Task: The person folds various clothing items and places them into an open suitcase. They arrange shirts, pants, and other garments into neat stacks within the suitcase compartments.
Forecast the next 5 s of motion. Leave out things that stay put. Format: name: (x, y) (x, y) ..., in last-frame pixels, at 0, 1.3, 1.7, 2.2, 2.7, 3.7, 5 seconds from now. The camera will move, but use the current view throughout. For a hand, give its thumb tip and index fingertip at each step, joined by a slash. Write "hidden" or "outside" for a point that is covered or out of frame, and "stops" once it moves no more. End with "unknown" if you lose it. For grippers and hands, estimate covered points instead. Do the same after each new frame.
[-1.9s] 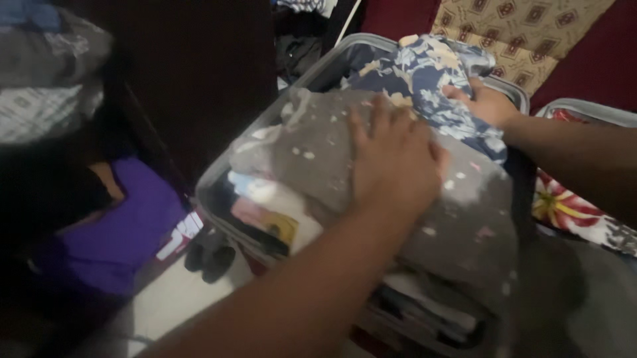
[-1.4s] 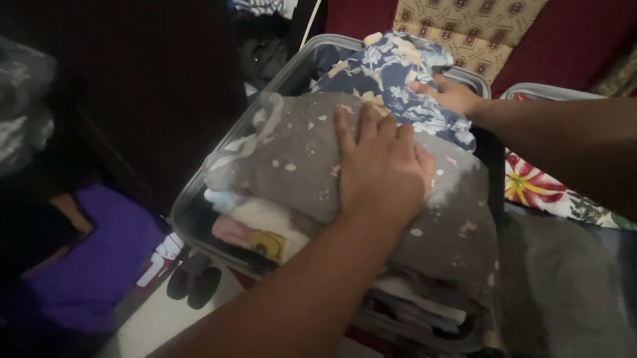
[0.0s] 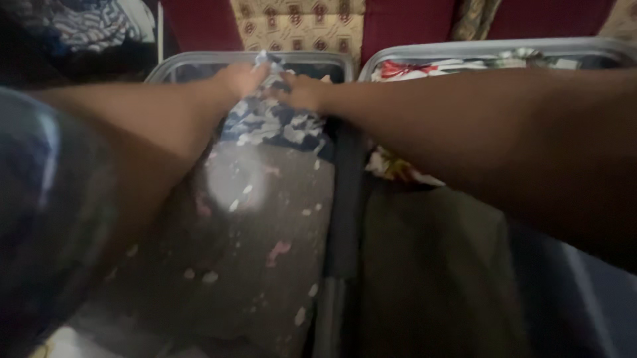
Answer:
white garment with red flowers: (438, 72) (438, 72) (462, 118) (470, 45) outside (261, 99) (270, 93)
navy garment with light blue band: hidden (453, 196) (453, 196) (453, 196) (453, 196) (453, 196) (427, 25)
blue floral garment: (274, 109) (260, 100) stops
left hand: (268, 67)/(258, 78) (303, 122)/(277, 82) (301, 121)/(273, 80) (296, 89)/(286, 86) outside (267, 139)/(258, 78) (240, 85)/(231, 65)
right hand: (263, 102)/(260, 84) (468, 165)/(449, 140) (433, 166)/(433, 134) outside (204, 23)/outside (274, 119)/(286, 72) (303, 7)/outside

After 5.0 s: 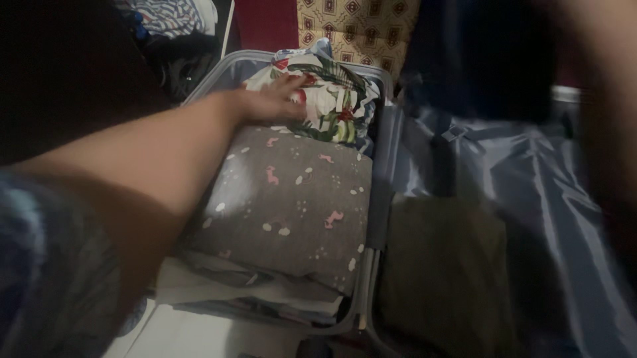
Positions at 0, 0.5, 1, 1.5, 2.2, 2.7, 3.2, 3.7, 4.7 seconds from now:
navy garment with light blue band: (483, 60) (260, 93) (295, 102) (305, 107) (274, 86) stops
folded olive green garment: (443, 273) (443, 273) (443, 273) (443, 273) (461, 274) (411, 83) (221, 186) (235, 216) (249, 205)
left hand: (294, 90)/(284, 72) (194, 30)/(190, 22) (296, 133)/(288, 72) (302, 132)/(287, 76) (266, 120)/(249, 96) (226, 106)/(232, 100) (56, 101)/(138, 124) (230, 81)/(223, 75) (263, 112)/(261, 98)
right hand: (366, 31)/outside (278, 82)/(282, 75) (313, 129)/(316, 69) (361, 127)/(357, 101) (457, 237)/(473, 206) (428, 130)/(434, 105) (288, 152)/(298, 154) (209, 154)/(227, 101) (206, 161)/(223, 125)

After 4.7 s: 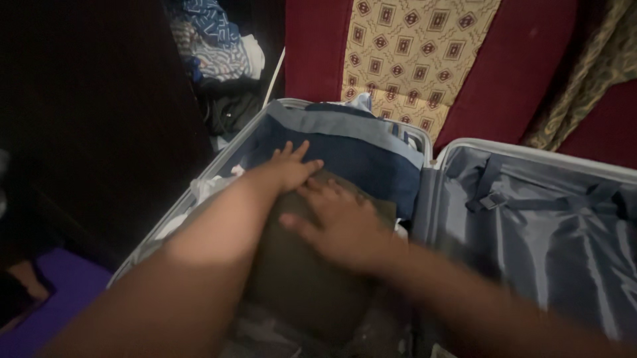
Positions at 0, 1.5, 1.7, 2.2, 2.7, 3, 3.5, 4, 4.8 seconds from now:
navy garment with light blue band: (348, 154) (333, 156) (330, 163) (326, 167) (324, 165) (315, 164) (325, 162) stops
left hand: (319, 170)/(316, 156) (318, 170)/(301, 152) (318, 172)/(301, 154) (319, 178)/(309, 160) (313, 170)/(298, 156) (308, 173)/(296, 164) (306, 168)/(293, 159) (307, 170)/(287, 159) (304, 171)/(285, 158)
right hand: (287, 222)/(299, 186) (310, 120)/(326, 129) (313, 127)/(324, 126) (317, 134)/(329, 120) (325, 139)/(326, 120) (327, 175)/(329, 143) (347, 194)/(340, 159) (347, 184)/(341, 146) (348, 196)/(337, 156)

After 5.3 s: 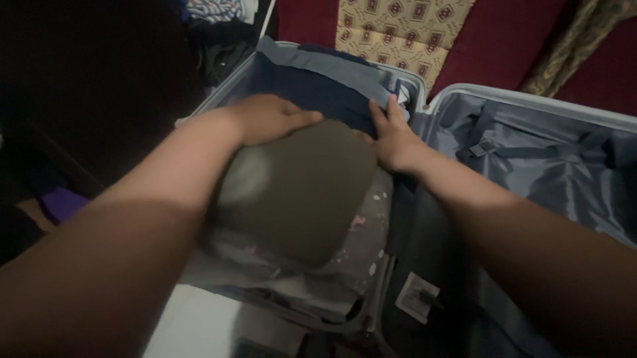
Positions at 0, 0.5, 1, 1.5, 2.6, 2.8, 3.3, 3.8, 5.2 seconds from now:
navy garment with light blue band: (328, 87) (341, 92) (323, 83) (328, 88) (326, 95) (324, 96) (321, 84) (321, 85) (343, 91)
left hand: (319, 119)/(305, 123) (317, 77)/(308, 71) (324, 89)/(311, 64) (329, 91)/(315, 65) (323, 77)/(310, 59) (325, 77)/(310, 59) (331, 87)/(311, 64) (330, 87)/(310, 64) (328, 82)/(311, 55)
right hand: (358, 136)/(376, 100) (369, 108)/(382, 77) (323, 95)/(332, 66) (329, 102)/(336, 69) (330, 83)/(337, 54) (329, 78)/(337, 51) (327, 85)/(334, 57) (326, 86)/(333, 58) (375, 153)/(370, 127)

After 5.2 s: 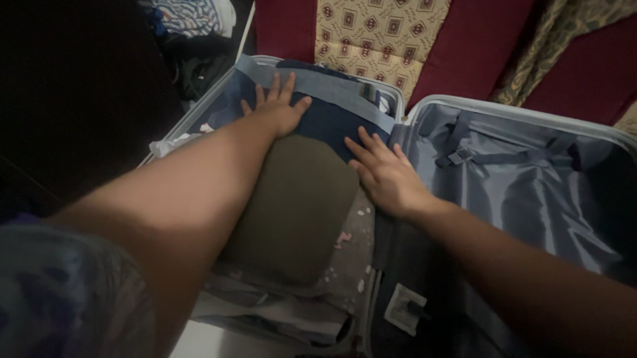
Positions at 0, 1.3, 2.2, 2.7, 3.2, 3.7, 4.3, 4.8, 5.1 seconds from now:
navy garment with light blue band: (323, 107) (329, 109) (309, 105) stops
left hand: (309, 99)/(291, 73) (308, 96)/(292, 74) (294, 97)/(283, 95) (282, 100)/(281, 99) (292, 105)/(288, 102) (289, 118)/(274, 122) (285, 120)/(276, 123) (283, 122)/(275, 124) (281, 130)/(272, 133)
right hand: (358, 169)/(351, 143) (467, 219)/(455, 200) (457, 215)/(443, 203) (458, 217)/(443, 206) (457, 215)/(442, 203) (454, 216)/(440, 208) (456, 219)/(442, 208) (451, 224)/(436, 213) (447, 225)/(447, 203)

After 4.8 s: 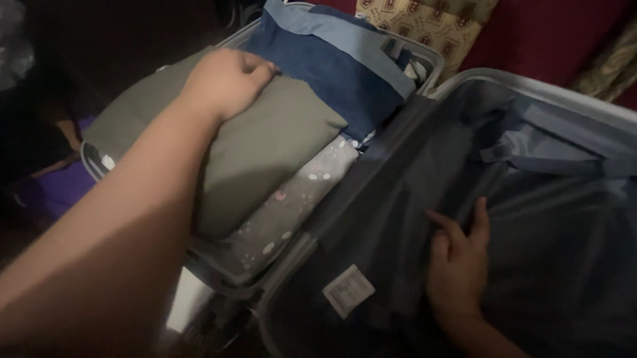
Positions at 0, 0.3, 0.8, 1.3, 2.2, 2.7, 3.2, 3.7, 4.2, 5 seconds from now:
folded olive green garment: (239, 139) (239, 139) (239, 139) (239, 139) (230, 121) (219, 79) (202, 41) (514, 24) (636, 15) (511, 125)
left hand: (271, 69)/(268, 71) (267, 78)/(263, 81) (239, 62)/(234, 78) (232, 29)/(233, 32) outside/(285, 31) outside/(282, 1) outside (248, 48)/(254, 9) (304, 59)/(276, 32) (309, 59)/(280, 31)
right hand: (443, 233)/(432, 216) (441, 233)/(450, 208) (460, 222)/(474, 200) (416, 200)/(416, 182) (253, 115)/(315, 149) (250, 51)/(334, 87) outside/(256, 49) outside/(556, 59) outside (484, 177)/(459, 183)

